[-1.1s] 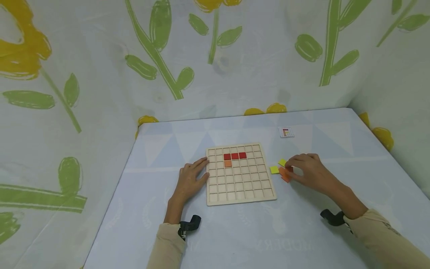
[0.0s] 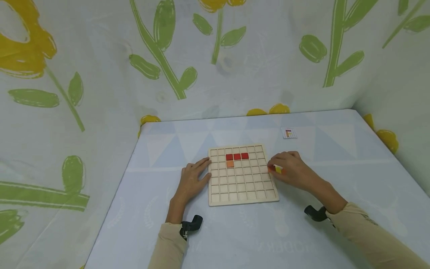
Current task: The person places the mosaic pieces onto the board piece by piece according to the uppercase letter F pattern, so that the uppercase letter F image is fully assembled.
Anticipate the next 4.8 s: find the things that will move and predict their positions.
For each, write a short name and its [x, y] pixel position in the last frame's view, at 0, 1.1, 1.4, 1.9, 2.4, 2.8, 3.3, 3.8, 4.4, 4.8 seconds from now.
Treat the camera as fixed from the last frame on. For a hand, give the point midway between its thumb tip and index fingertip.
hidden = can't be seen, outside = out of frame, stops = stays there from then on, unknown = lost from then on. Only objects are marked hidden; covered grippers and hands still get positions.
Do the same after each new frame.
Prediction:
orange square tile: [271, 167] [255, 164] [250, 166] [244, 167] [238, 168] [234, 169] stops
right hand: [269, 173] [252, 169] [247, 170] [241, 171] [235, 172] [230, 172] [228, 173] [230, 172] [243, 163] [253, 165]

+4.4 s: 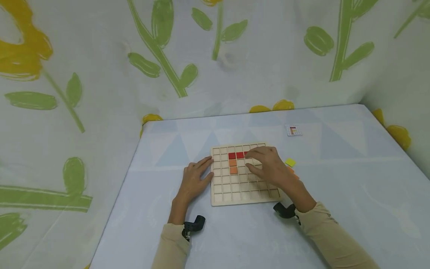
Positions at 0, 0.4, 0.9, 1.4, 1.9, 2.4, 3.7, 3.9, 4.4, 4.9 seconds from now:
orange square tile: [296, 177] [296, 177] [296, 177] [296, 177] [296, 177] [294, 179] [289, 173] [284, 172] [269, 168] [255, 169]
right hand: [245, 163] [256, 164] [270, 164] [281, 169] [288, 172] [292, 176] [289, 174] [285, 174] [269, 170] [254, 172]

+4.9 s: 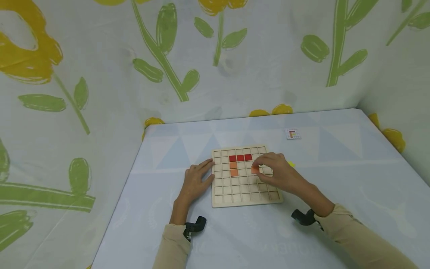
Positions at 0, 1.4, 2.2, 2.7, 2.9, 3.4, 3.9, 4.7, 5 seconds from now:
orange square tile: [255, 170] [236, 178] stops
right hand: [254, 173] [235, 180] [234, 181] [234, 181] [236, 179] [253, 170] [277, 167] [287, 172] [288, 175]

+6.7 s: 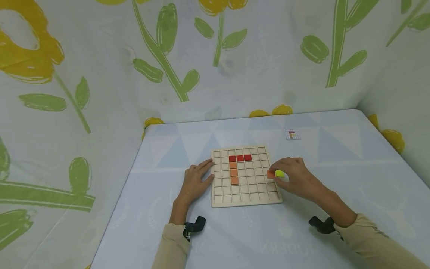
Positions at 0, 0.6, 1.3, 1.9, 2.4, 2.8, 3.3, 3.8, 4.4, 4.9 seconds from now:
orange square tile: [271, 175] [254, 180] [242, 186] [236, 189] stops
right hand: [271, 177] [254, 184] [240, 189] [236, 191] [235, 193] [238, 189] [254, 182] [268, 174] [280, 171] [281, 175]

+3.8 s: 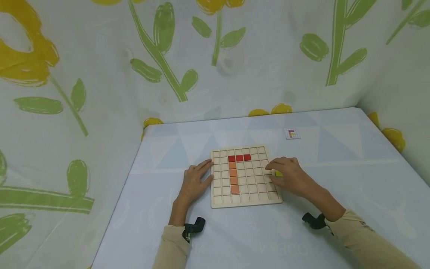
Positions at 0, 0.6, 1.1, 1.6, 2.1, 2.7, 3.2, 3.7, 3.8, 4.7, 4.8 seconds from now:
yellow square tile: [279, 173] [279, 173] [279, 173] [279, 173] [275, 172] [263, 172] [254, 171] [248, 171] [248, 172] [241, 172] [241, 172]
right hand: [268, 175] [280, 172] [281, 175] [280, 175] [275, 176] [263, 175] [254, 174] [248, 175] [248, 175] [242, 174] [242, 174]

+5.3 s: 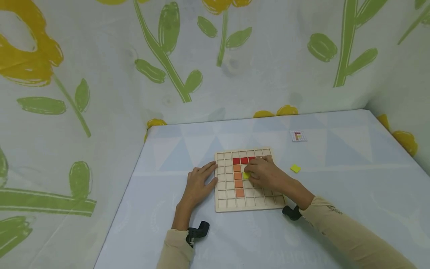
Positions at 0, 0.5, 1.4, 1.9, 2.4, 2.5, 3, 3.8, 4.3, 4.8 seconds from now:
yellow square tile: [296, 168] [296, 168] [296, 168] [296, 169] [295, 169] [295, 169] [289, 168] [275, 171] [266, 172] [259, 174]
right hand: [247, 177] [252, 175] [285, 169] [296, 170] [297, 170] [297, 170] [292, 170] [276, 172] [265, 174] [258, 175]

